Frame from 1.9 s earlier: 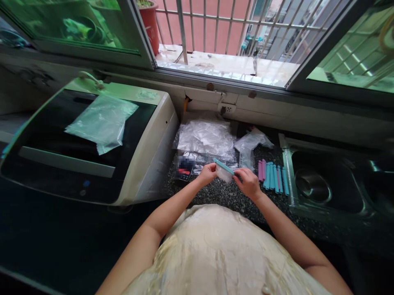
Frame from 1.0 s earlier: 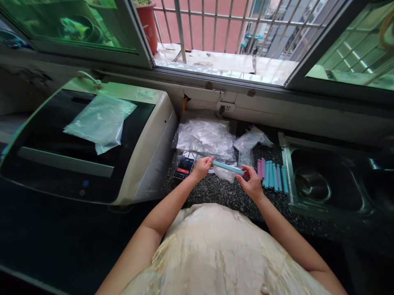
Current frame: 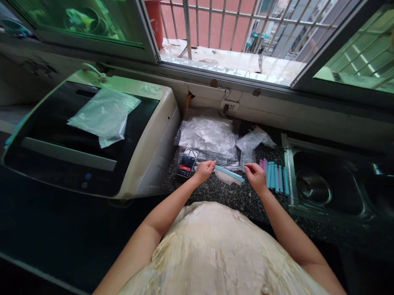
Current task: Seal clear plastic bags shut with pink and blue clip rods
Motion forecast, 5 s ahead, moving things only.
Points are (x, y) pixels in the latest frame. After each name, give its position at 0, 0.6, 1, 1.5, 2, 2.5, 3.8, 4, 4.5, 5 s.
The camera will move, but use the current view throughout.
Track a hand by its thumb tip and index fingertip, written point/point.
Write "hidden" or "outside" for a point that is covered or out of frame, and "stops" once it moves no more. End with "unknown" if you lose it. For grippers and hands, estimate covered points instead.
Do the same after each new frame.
blue clip rod: (229, 173) (222, 171) (223, 173) (222, 174) (223, 171) (223, 171) (231, 167) (237, 172) (240, 174) (241, 175)
clear plastic bag: (227, 178) (221, 178) (221, 179) (221, 179) (222, 178) (222, 179) (223, 175) stops
left hand: (216, 161)/(212, 170) (213, 157)/(212, 169) (217, 157)/(215, 168) (217, 157)/(214, 167) (219, 170)/(217, 169) (220, 172)/(221, 168) (217, 168)/(217, 165) (215, 167)/(215, 164) (212, 164)/(211, 161) (213, 165)/(212, 162)
right hand: (244, 167)/(243, 167) (227, 176)/(227, 176) (227, 178)/(227, 177) (226, 178)/(227, 179) (228, 177)/(228, 178) (228, 177)/(228, 177) (235, 173)/(233, 170) (240, 172)/(238, 168) (249, 174)/(250, 168) (252, 177)/(252, 174)

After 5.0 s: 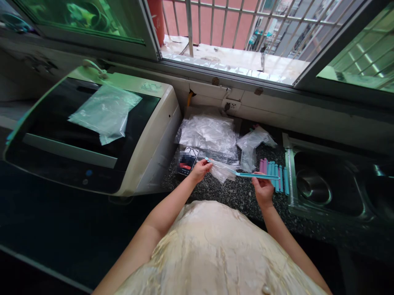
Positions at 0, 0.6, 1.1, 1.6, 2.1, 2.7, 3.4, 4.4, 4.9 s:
blue clip rod: (241, 175) (242, 174) (243, 178) (243, 178) (247, 176) (241, 177) (235, 175) (222, 172) (221, 172)
left hand: (213, 164)/(212, 161) (214, 162)/(213, 160) (216, 164)/(215, 161) (216, 165)/(216, 162) (216, 165)/(214, 165) (214, 162)/(215, 160) (210, 156)/(210, 161) stops
right hand: (252, 176)/(253, 173) (241, 176)/(241, 172) (238, 178)/(238, 175) (238, 178)/(239, 174) (243, 175)/(244, 173) (238, 176)/(239, 174) (243, 179)/(245, 175) (232, 176)/(229, 174) (228, 177)/(225, 173)

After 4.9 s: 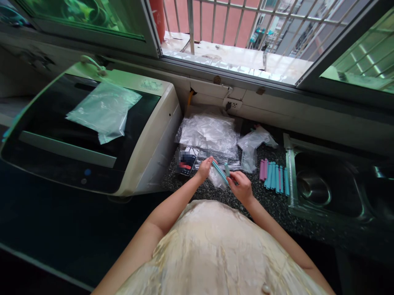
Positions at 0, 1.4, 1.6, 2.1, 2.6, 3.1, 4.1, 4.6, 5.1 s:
blue clip rod: (222, 172) (222, 175) (222, 175) (224, 178) (222, 178) (222, 178) (229, 180) (236, 180) (249, 180)
clear plastic bag: (217, 177) (216, 182) (215, 182) (215, 180) (213, 181) (214, 181) (221, 183) (228, 183) (242, 185)
left hand: (213, 155)/(216, 164) (223, 165)/(217, 169) (223, 165)/(217, 169) (224, 167)/(222, 168) (224, 167)/(218, 171) (224, 166)/(218, 170) (233, 168)/(224, 172) (240, 170)/(231, 174) (254, 172)/(245, 176)
right hand: (228, 178)/(225, 174) (224, 179)/(223, 180) (224, 180)/(223, 179) (224, 180)/(222, 181) (222, 182)/(221, 183) (222, 181)/(221, 182) (230, 184)/(228, 184) (238, 185)/(235, 184) (252, 186)/(249, 186)

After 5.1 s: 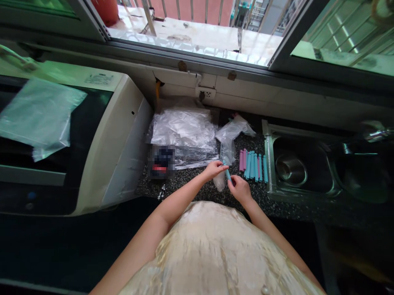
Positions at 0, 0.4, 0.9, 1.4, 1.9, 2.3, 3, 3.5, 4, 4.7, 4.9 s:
blue clip rod: (228, 174) (241, 174) (255, 170) (264, 167) stops
clear plastic bag: (219, 181) (230, 182) (240, 192) (238, 189) (237, 187) (230, 176) (204, 173) (203, 169) (204, 167) (205, 164) (203, 163)
left hand: (230, 166)/(222, 170) (240, 168)/(237, 171) (253, 181)/(253, 173) (250, 178)/(250, 169) (247, 175)/(248, 173) (234, 161)/(235, 163) (204, 156)/(206, 159) (187, 156)/(188, 157) (204, 179)/(196, 176) (203, 168)/(203, 172) (195, 163)/(195, 167)
right hand: (229, 180)/(228, 180) (241, 179)/(240, 178) (256, 178)/(256, 177) (263, 175)/(264, 175) (260, 173)/(261, 173) (256, 171)/(256, 170) (213, 179)/(210, 174) (211, 167)/(210, 169) (212, 163)/(212, 167) (207, 165)/(209, 168) (210, 162)/(212, 166)

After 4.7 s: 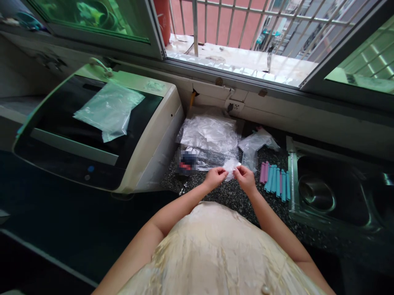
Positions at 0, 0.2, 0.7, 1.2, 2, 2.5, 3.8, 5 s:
clear plastic bag: (230, 168) (229, 167) (224, 157) (225, 146) (214, 135) (216, 134) (211, 133) (211, 130)
left hand: (228, 172)/(227, 175) (220, 166)/(220, 170) (205, 151)/(205, 154) (209, 153)/(209, 156) (197, 127)/(198, 129) (204, 125)/(203, 128) (197, 104)/(194, 104) (257, 136)/(255, 136)
right hand: (233, 169)/(234, 173) (236, 167)/(237, 172) (246, 154)/(245, 161) (245, 142)/(244, 145) (232, 131)/(234, 128) (232, 123)/(231, 126) (248, 128)/(246, 129) (260, 135)/(261, 136)

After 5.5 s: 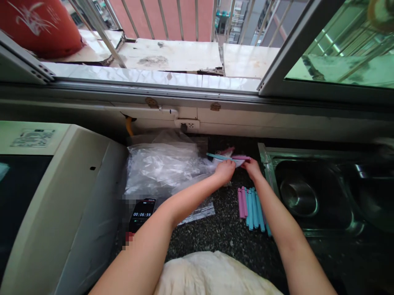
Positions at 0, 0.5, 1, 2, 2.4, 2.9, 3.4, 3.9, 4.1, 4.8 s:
blue clip rod: (220, 157) (223, 158) (224, 157) (198, 219) (183, 242) (183, 256) (185, 260) (180, 269) (178, 271) (180, 272)
clear plastic bag: (222, 170) (212, 191) (211, 198) (174, 291) outside outside outside outside outside outside
left hand: (233, 168)/(234, 164) (238, 184)/(235, 174) (224, 182)/(223, 176) (191, 238)/(187, 236) (179, 259)/(176, 255) (148, 255)/(161, 251) (161, 248)/(167, 254) (156, 253)/(163, 259) (157, 257)/(163, 264) (164, 262)/(170, 268)
right hand: (241, 161)/(239, 158) (236, 163)/(235, 160) (231, 164)/(231, 163) (213, 234)/(214, 227) (201, 255)/(201, 248) (204, 265)/(204, 259) (203, 272)/(202, 265) (195, 282)/(194, 267) (185, 283)/(186, 270) (187, 280)/(188, 274)

